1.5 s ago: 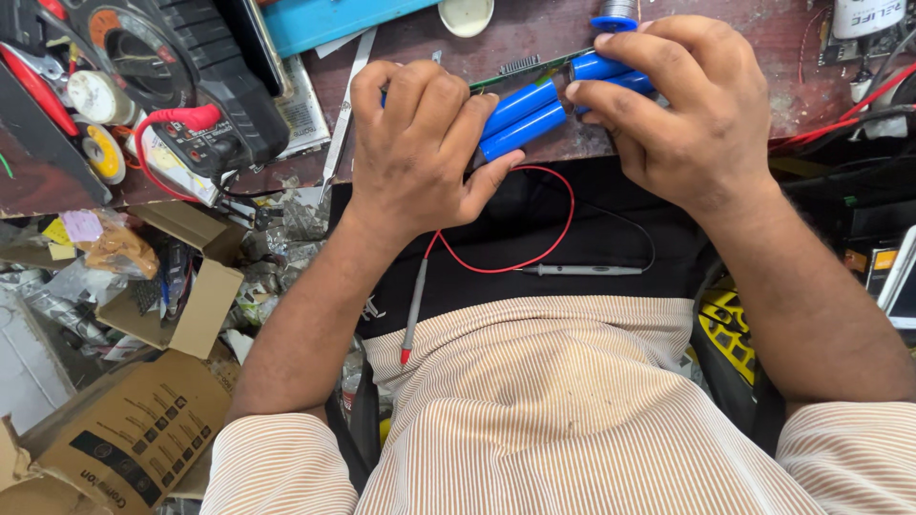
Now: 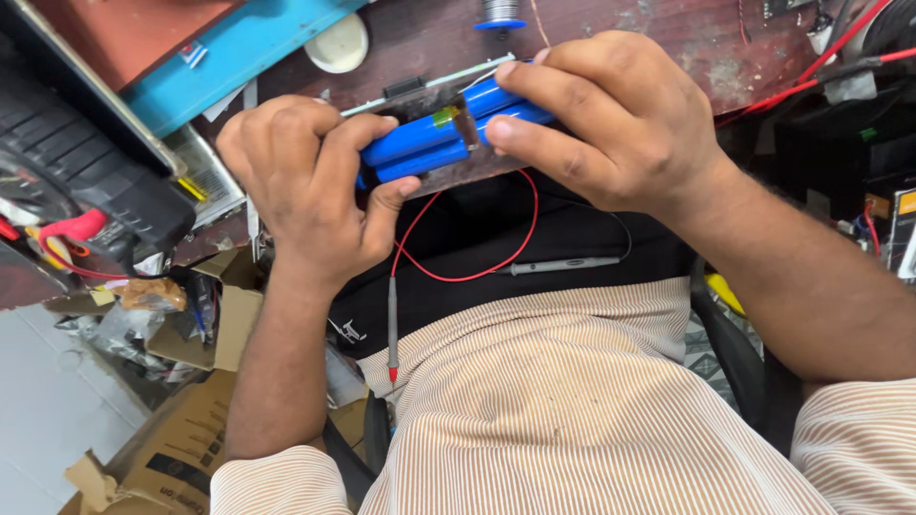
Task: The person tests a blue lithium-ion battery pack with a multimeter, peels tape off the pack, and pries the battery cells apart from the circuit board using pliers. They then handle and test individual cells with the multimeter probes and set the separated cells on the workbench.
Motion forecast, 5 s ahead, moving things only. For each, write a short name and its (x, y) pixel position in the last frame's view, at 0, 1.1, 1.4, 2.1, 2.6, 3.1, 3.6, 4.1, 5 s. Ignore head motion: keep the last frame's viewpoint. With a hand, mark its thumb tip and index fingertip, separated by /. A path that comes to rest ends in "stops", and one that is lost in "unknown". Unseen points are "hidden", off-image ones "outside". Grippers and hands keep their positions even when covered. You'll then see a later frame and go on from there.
red-tipped multimeter probe: (392, 326) (392, 326) (392, 326) (138, 424) (334, 241) (339, 253) (338, 255) (343, 251) (318, 374)
black-tipped multimeter probe: (561, 265) (561, 265) (561, 265) (720, 326) (684, 163) (638, 186) (632, 181) (650, 160) (643, 257)
left hand: (421, 178)/(381, 126) (369, 192)/(381, 144) (367, 301)/(359, 288) (150, 453)/(125, 416) (344, 258)/(337, 236) (347, 269)/(341, 249) (351, 270)/(344, 250) (360, 261)/(354, 242) (364, 335)/(344, 334)
right hand: (519, 127)/(499, 122) (554, 124)/(559, 90) (545, 231)/(573, 197) (712, 346)/(658, 326) (627, 163)/(660, 113) (564, 149)/(577, 133) (565, 148)/(573, 147) (582, 131)/(592, 127) (556, 211)/(556, 220)

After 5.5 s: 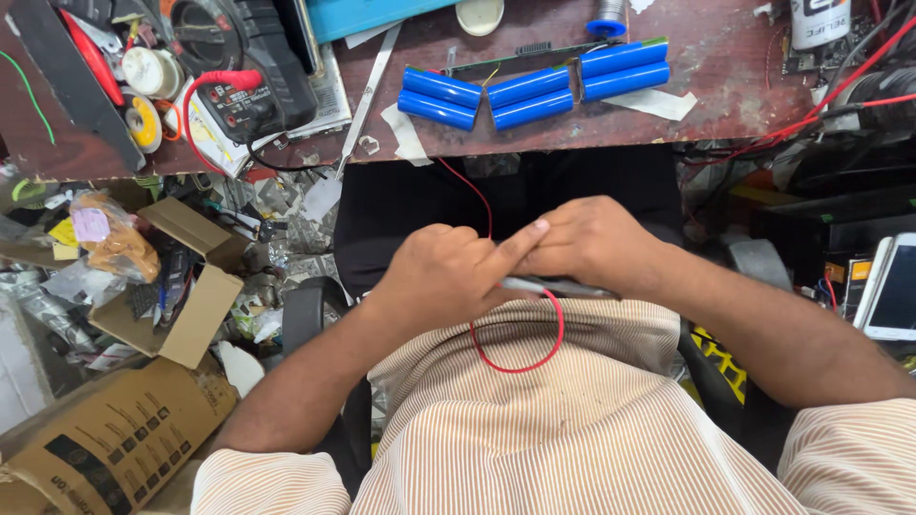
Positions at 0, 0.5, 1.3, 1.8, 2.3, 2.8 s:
blue battery pack with circuit board: (530, 96) (530, 96) (530, 96) (546, 84) stops
red-tipped multimeter probe: (512, 283) (472, 285) (421, 288) stops
black-tipped multimeter probe: (572, 289) (441, 293) stops
left hand: (530, 297)/(537, 227) (422, 316)/(413, 300) (619, 186)/(608, 167) (573, 111)/(537, 56) (569, 114)/(539, 64) (573, 114)/(537, 67)
right hand: (540, 274)/(520, 264) (553, 221)/(521, 218) (601, 153)/(608, 136) (603, 97)/(615, 55) (598, 102)/(613, 63) (598, 97)/(617, 64)

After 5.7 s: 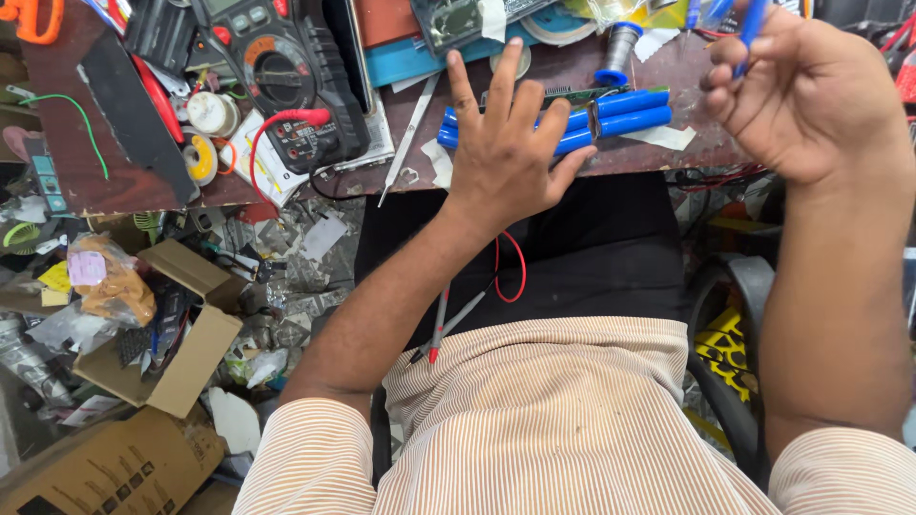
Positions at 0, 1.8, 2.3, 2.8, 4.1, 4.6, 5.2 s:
blue-handled cutting pliers: (751, 26) hidden (593, 203) (603, 204) (595, 182) stops
left hand: (585, 152)/(555, 109) (590, 144)/(554, 101) (593, 140)/(571, 88) (598, 132)/(569, 88) (588, 142)/(575, 100) (589, 145)/(571, 111) (582, 130)/(561, 123)

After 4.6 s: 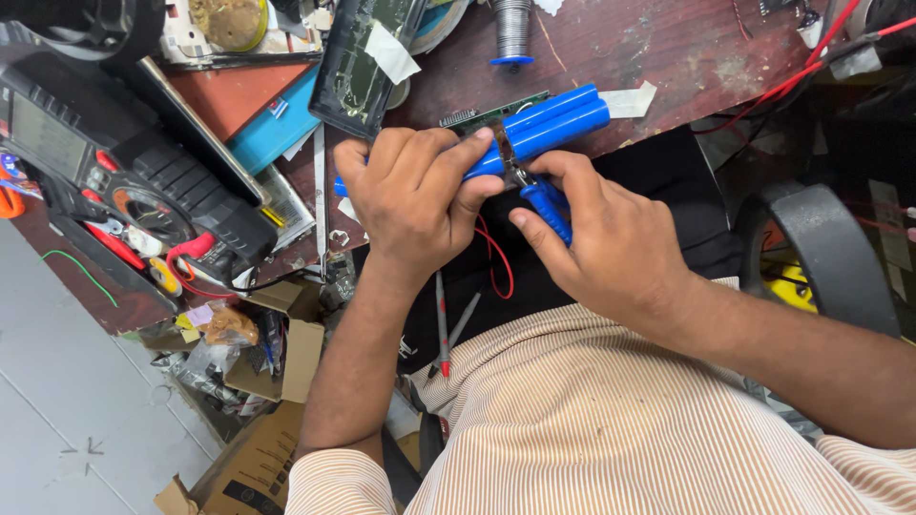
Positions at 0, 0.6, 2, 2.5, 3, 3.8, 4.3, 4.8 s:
left hand: (507, 177)/(482, 129) (490, 163)/(477, 144) (488, 160)/(478, 146) (482, 163)/(476, 148) (483, 161)/(477, 144) (478, 163)/(473, 145) (485, 171)/(475, 146) (477, 168)/(470, 144)
right hand: (518, 216)/(543, 166) (514, 210)/(531, 174) (514, 213)/(529, 176) (527, 210)/(523, 207) (512, 208)/(527, 167) (513, 212)/(526, 166) (509, 214)/(521, 164) (518, 213)/(508, 173)

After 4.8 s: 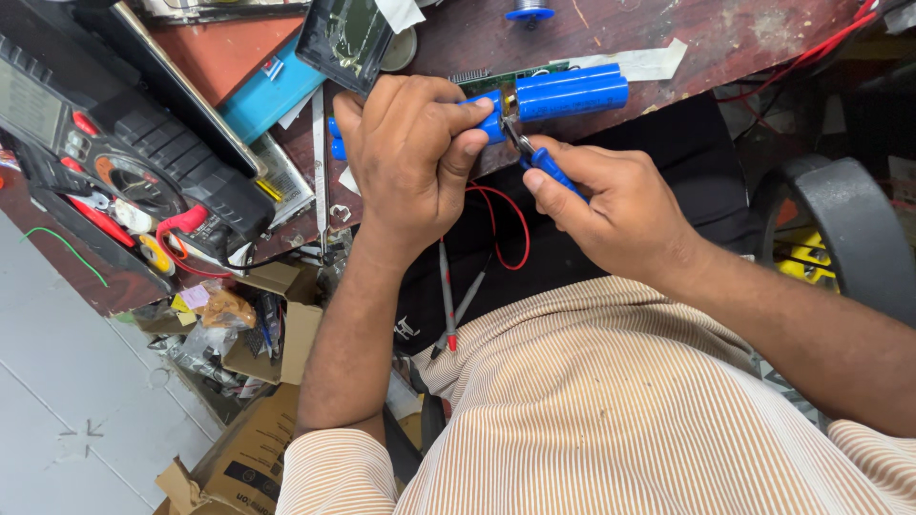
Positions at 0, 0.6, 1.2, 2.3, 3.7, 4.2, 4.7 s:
left hand: (492, 131)/(484, 107) (506, 148)/(480, 120) (493, 144)/(472, 117) (516, 153)/(482, 129) (514, 149)/(487, 125) (507, 146)/(484, 123) (499, 140)/(477, 114)
right hand: (532, 183)/(521, 141) (522, 173)/(535, 124) (522, 175)/(504, 152) (532, 182)/(537, 125) (533, 184)/(535, 129) (531, 181)/(523, 151) (526, 181)/(513, 158)

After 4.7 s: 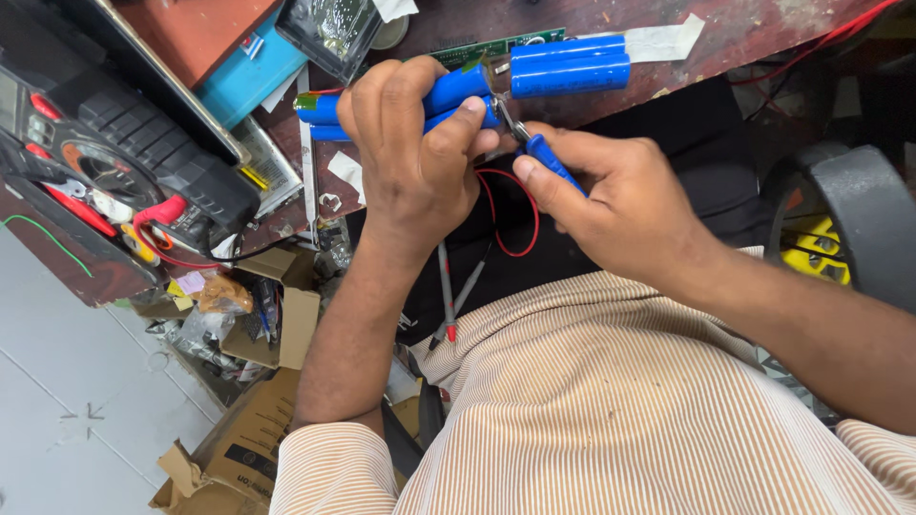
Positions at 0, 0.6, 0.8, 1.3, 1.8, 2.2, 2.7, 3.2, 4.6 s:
blue battery pack with circuit board: (461, 94) (464, 95) (464, 97) (463, 95) (458, 91) (455, 71) (469, 106) (463, 106) (445, 113)
blue-handled cutting pliers: (545, 154) (547, 159) (546, 158) (535, 160) (535, 141) (575, 132) (555, 168) (559, 180) (511, 180)
left hand: (499, 126)/(475, 98) (502, 136)/(487, 109) (502, 137)/(488, 113) (493, 132)/(478, 112) (494, 111)/(479, 105) (501, 111)/(470, 74) (498, 131)/(468, 102) (496, 128)/(482, 74) (422, 60)/(425, 39)
right hand: (528, 170)/(514, 145) (529, 179)/(535, 122) (530, 176)/(538, 123) (516, 169)/(506, 140) (517, 156)/(499, 156) (556, 159)/(543, 128) (535, 194)/(537, 132) (538, 202)/(543, 144) (493, 189)/(510, 138)

